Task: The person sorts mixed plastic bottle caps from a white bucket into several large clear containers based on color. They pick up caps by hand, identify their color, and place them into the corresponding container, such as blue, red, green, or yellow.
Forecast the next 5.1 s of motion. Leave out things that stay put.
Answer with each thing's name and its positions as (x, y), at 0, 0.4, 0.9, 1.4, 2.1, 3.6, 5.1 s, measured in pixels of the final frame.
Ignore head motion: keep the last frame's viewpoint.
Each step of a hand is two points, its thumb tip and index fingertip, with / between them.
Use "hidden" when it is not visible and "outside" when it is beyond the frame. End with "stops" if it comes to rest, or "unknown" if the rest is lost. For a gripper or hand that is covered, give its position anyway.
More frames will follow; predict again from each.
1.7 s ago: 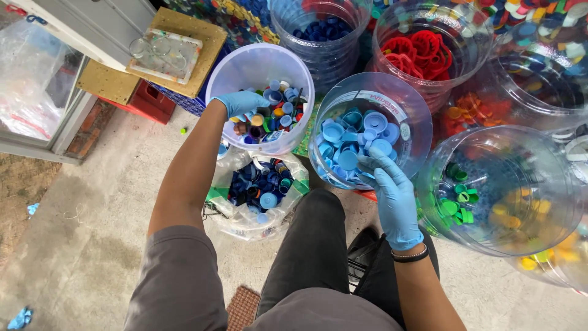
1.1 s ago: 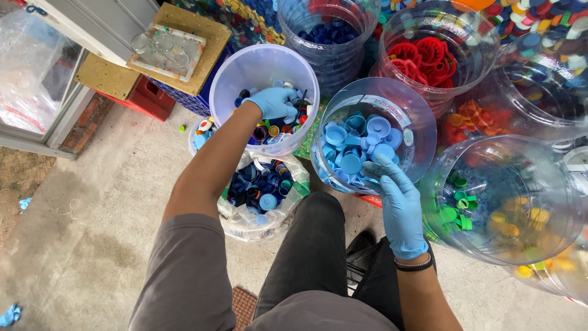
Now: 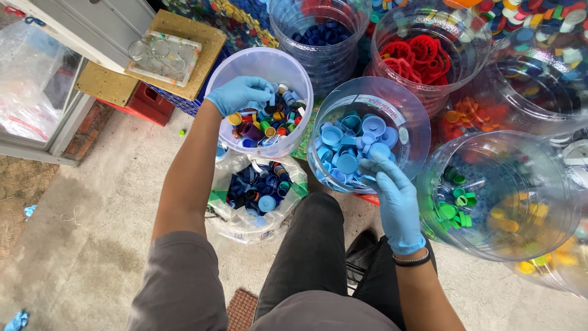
light blue bottle caps: (269, 96) (296, 121) (369, 154) hidden hidden hidden hidden
left hand: (273, 96)/(273, 92) (293, 126)/(299, 108) (370, 170)/(378, 136) (255, 155)/(251, 143) (274, 138)/(270, 135) (257, 117)/(260, 104) (253, 112)/(255, 110)
right hand: (376, 172)/(372, 151) (363, 157)/(359, 134) (377, 130)/(370, 120) (390, 135)/(399, 117) (382, 165)/(381, 143) (274, 143)/(281, 145) (274, 140)/(267, 139)

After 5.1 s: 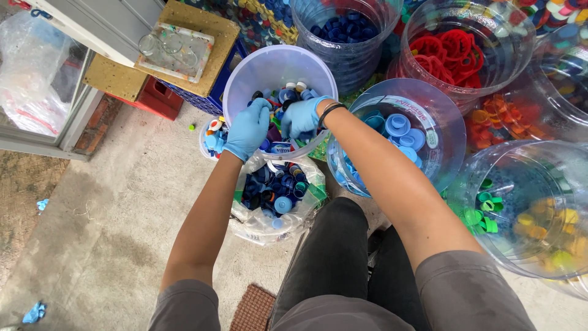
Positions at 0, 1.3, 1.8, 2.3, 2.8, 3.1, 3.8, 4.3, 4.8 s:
bunch of dark blue bottle caps: hidden (284, 97) (281, 102) (291, 92) (304, 70) (304, 75) hidden hidden hidden
white bottle cap: hidden (314, 83) (297, 92) (281, 102) (284, 94) (289, 88) (286, 89) (301, 89) hidden
left hand: (268, 110)/(270, 108) (279, 83)/(286, 80) (276, 83)/(282, 82) (283, 80)/(289, 80) (284, 82)/(293, 72) (290, 72)/(301, 62) (261, 59)/(296, 64) (300, 128)/(293, 122) (294, 113)/(293, 114)
right hand: (291, 139)/(283, 138) (309, 75)/(300, 73) (284, 113)/(275, 86) (281, 101)/(277, 82) (306, 71)/(297, 62) (304, 86)/(291, 72) (289, 81)/(287, 61) (306, 96)/(304, 96) (303, 110)/(303, 107)

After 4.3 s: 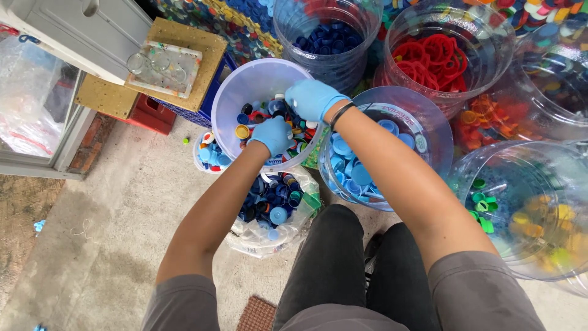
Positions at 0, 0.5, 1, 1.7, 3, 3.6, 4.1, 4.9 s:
white bottle cap: (290, 101) hidden hidden (290, 94) outside hidden hidden hidden
white cap with blue center: hidden hidden hidden (273, 91) outside outside hidden hidden
left hand: (293, 138)/(285, 133) (285, 125)/(284, 125) (281, 133)/(283, 133) (269, 92)/(272, 91) (266, 141)/(264, 134) (270, 145)/(265, 137) (267, 136)/(268, 138) (270, 132)/(268, 125)
right hand: (296, 107)/(294, 107) (295, 120)/(295, 118) (300, 128)/(300, 121) (284, 86)/(282, 85) outside outside outside (384, 130)/(376, 107)

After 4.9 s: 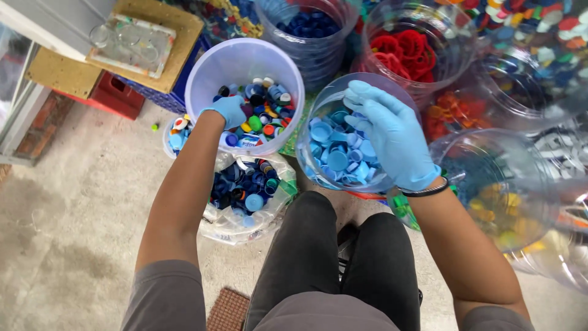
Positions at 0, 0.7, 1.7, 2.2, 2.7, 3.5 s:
dark blue bottle caps: hidden hidden hidden hidden (254, 79) (322, 10)
left hand: (246, 113)/(245, 107) (233, 111)/(231, 106) (241, 130)/(240, 130) (236, 125)/(242, 124) (246, 88)/(250, 62) (306, 165)/(298, 145)
right hand: (362, 103)/(354, 82) (265, 114)/(265, 106) (258, 106)/(255, 109) (255, 100)/(249, 102) (259, 76)/(253, 71) (330, 3)/outside

